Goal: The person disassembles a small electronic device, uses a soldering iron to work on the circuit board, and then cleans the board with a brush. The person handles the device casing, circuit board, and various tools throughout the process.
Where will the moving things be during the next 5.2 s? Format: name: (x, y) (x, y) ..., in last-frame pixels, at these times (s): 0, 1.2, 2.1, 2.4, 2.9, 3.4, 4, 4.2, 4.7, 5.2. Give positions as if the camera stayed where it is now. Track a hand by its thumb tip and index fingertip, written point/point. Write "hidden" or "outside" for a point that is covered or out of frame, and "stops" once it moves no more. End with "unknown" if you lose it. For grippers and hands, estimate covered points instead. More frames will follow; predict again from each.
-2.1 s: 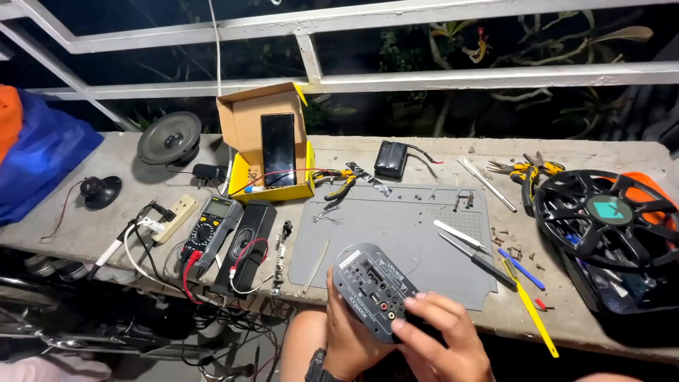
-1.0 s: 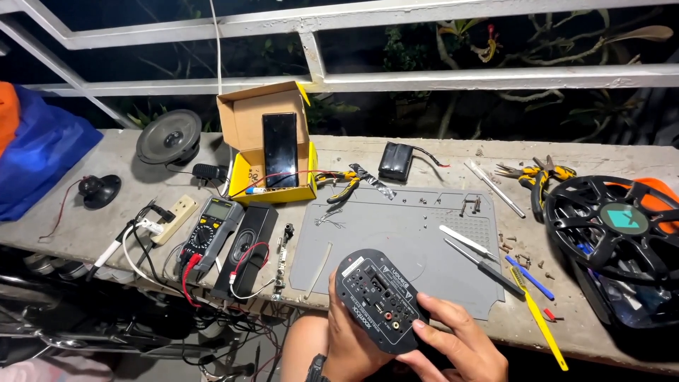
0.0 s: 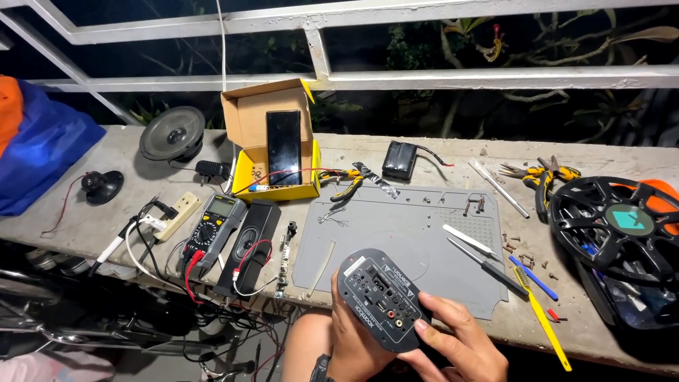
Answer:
amplifier circuit board with black faceplate: (382, 299) (412, 316) (416, 317) (416, 316) (407, 314) (383, 312) (380, 305) (382, 299) (389, 306) (388, 315)
left hand: (407, 319)/(351, 266) (406, 326)/(386, 283) (416, 322)/(388, 279) (417, 324)/(390, 278) (422, 336)/(370, 274) (355, 335)/(408, 293) (333, 291)/(408, 286) (338, 288)/(413, 282) (343, 290)/(419, 294) (344, 301)/(417, 295)
right hand: (399, 350)/(417, 322) (392, 360)/(431, 280) (400, 347)/(432, 285) (405, 347)/(431, 286) (386, 375)/(432, 288) (455, 356)/(444, 283) (440, 338)/(428, 294) (443, 330)/(425, 285) (460, 322)/(423, 289) (451, 316)/(430, 303)

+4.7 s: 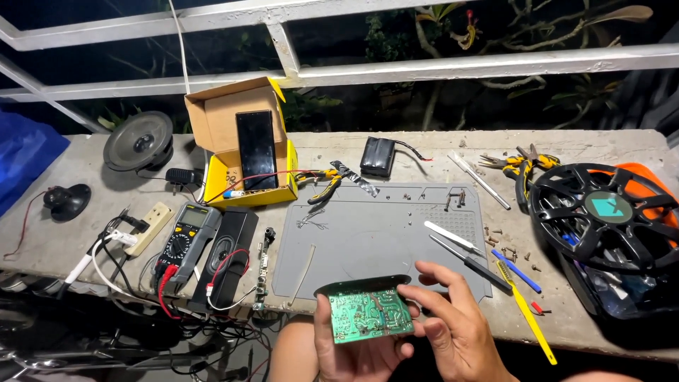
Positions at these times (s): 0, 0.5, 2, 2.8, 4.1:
amplifier circuit board with black faceplate: (368, 310) (367, 319) (368, 324) (369, 307) (378, 282)
left hand: (322, 296)/(400, 294) (324, 307)/(398, 295) (322, 305)/(407, 313) (318, 285)/(415, 300) (369, 295)/(367, 288)
right hand: (437, 325)/(402, 290) (429, 318)/(408, 306) (418, 316)/(402, 301) (416, 293)/(405, 287) (420, 267)/(404, 262)

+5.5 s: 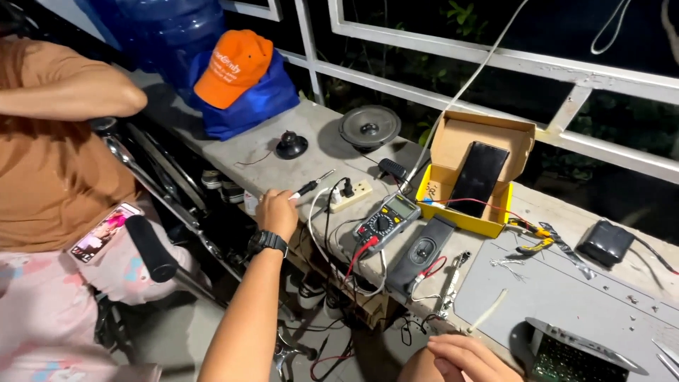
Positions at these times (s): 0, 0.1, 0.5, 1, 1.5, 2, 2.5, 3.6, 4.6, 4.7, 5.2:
black and white soldering iron: (295, 194) (290, 196) (410, 322) outside outside outside outside outside outside outside outside
small bundle of solder wire: (508, 265) (508, 265) (508, 265) (508, 265) (508, 265) hidden hidden outside outside outside (551, 353)
left hand: (291, 199)/(293, 194) (287, 204)/(289, 200) (407, 342)/(398, 325) outside outside/(541, 368) (497, 256)/(499, 261) (488, 258)/(501, 256) outside outside outside (579, 366)/(574, 362)
right hand: (438, 354)/(423, 349) (438, 353)/(425, 353) outside outside outside outside outside outside outside outside outside

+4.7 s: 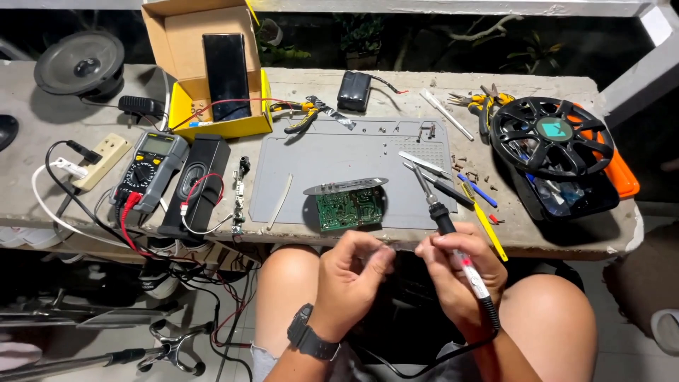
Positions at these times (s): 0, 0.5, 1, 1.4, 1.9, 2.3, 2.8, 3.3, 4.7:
black and white soldering iron: (450, 235) (444, 240) (439, 237) stops
small bundle of solder wire: (388, 250) (331, 206) (341, 207) stops
left hand: (390, 251)/(382, 252) (334, 207)/(330, 206) (352, 202)/(347, 206) (350, 200)/(344, 202) (348, 200)/(344, 202) (349, 199)/(343, 202) (349, 199)/(343, 202) (349, 198)/(344, 201) (355, 200)/(349, 201)
right hand: (426, 249)/(437, 245) (449, 248)/(439, 232) (440, 237)/(431, 226) stops

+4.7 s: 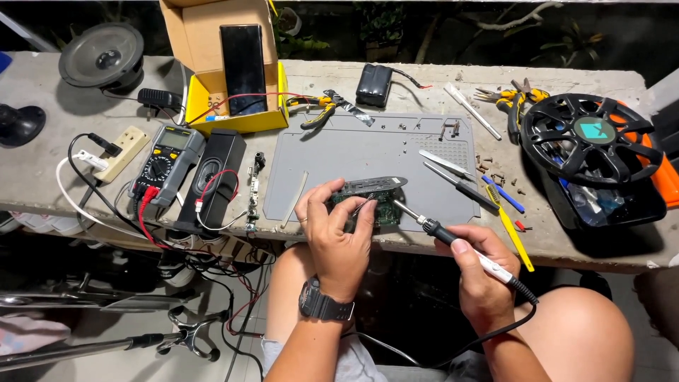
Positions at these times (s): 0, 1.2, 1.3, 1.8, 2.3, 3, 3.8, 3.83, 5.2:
small bundle of solder wire: (360, 207) (358, 205) (359, 205) (362, 205) (362, 205) (362, 204) (367, 202) (367, 203) (321, 166)
left hand: (372, 201)/(366, 202) (370, 201)/(365, 201) (372, 201)/(367, 201) (373, 200)/(367, 201) (374, 200)/(368, 201) (373, 200)/(366, 200) (377, 201)/(370, 200) (377, 201)/(370, 200) (311, 161)/(312, 139)

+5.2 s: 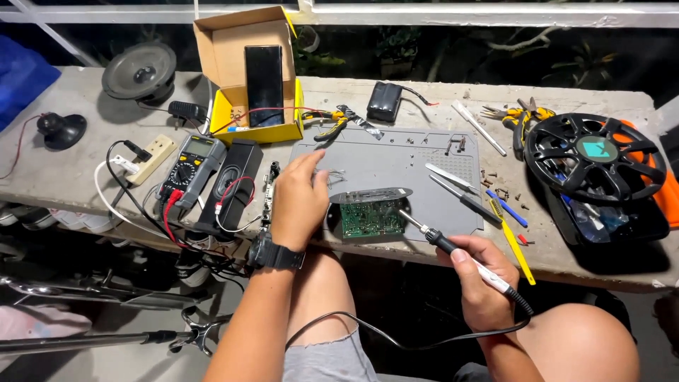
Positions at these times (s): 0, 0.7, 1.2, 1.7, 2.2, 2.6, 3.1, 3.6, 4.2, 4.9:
black and white soldering iron: (455, 250) (463, 245) (463, 241) (462, 242) (462, 241) (467, 242) (470, 243) (467, 244) stops
left hand: (323, 172)/(324, 152) (408, 237)/(361, 209) (400, 227)/(363, 201) (399, 229)/(374, 199) stops
right hand: (456, 252)/(449, 239) (459, 244)/(453, 233) (459, 240)/(453, 229) (459, 242)/(453, 230) (460, 242)/(454, 230) (469, 243)/(460, 232) (472, 246)/(464, 232) (470, 245)/(461, 233) stops

